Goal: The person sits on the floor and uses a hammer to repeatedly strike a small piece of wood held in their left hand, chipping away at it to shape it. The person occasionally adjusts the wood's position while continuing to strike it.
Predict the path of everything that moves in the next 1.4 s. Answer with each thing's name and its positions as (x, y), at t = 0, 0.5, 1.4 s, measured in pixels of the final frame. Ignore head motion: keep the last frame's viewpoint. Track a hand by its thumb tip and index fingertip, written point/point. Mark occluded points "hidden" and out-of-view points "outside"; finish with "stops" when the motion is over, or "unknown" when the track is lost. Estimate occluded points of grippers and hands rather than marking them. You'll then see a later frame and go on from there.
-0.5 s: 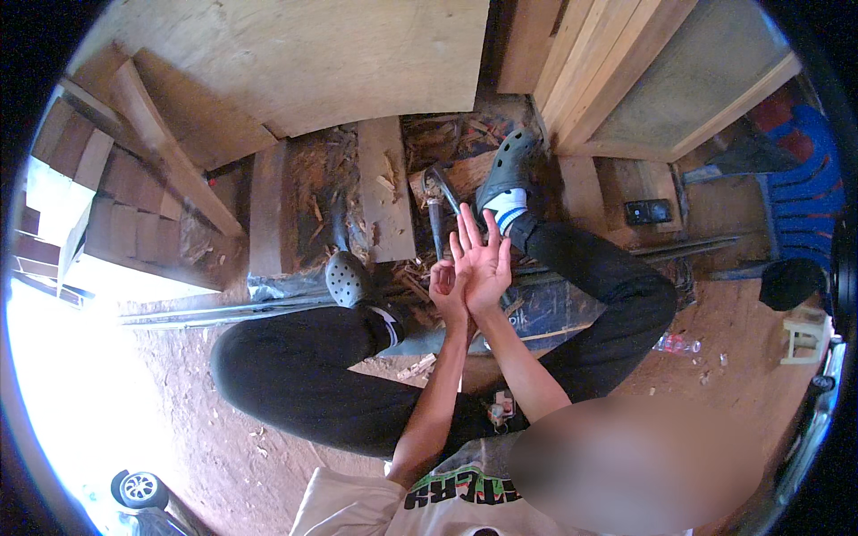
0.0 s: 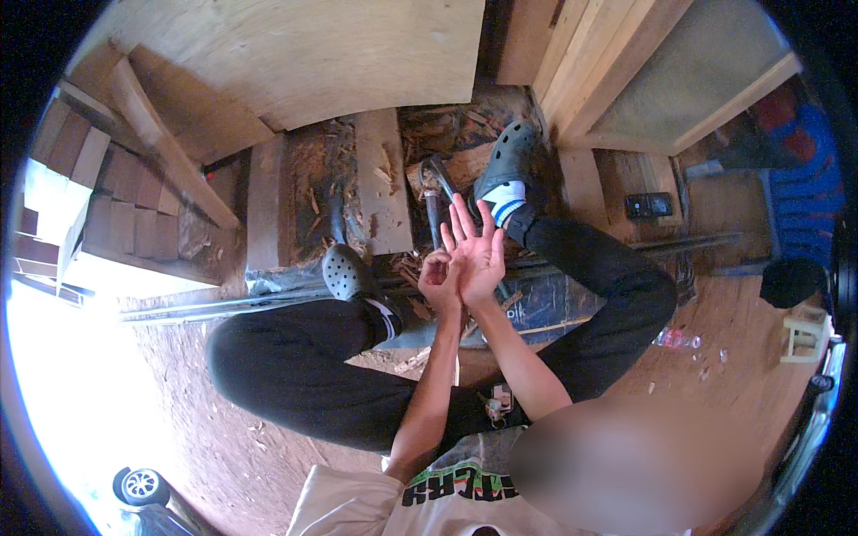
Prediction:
left hand: (456, 253)/(447, 264) (460, 256)/(455, 268) (473, 258)/(466, 267)

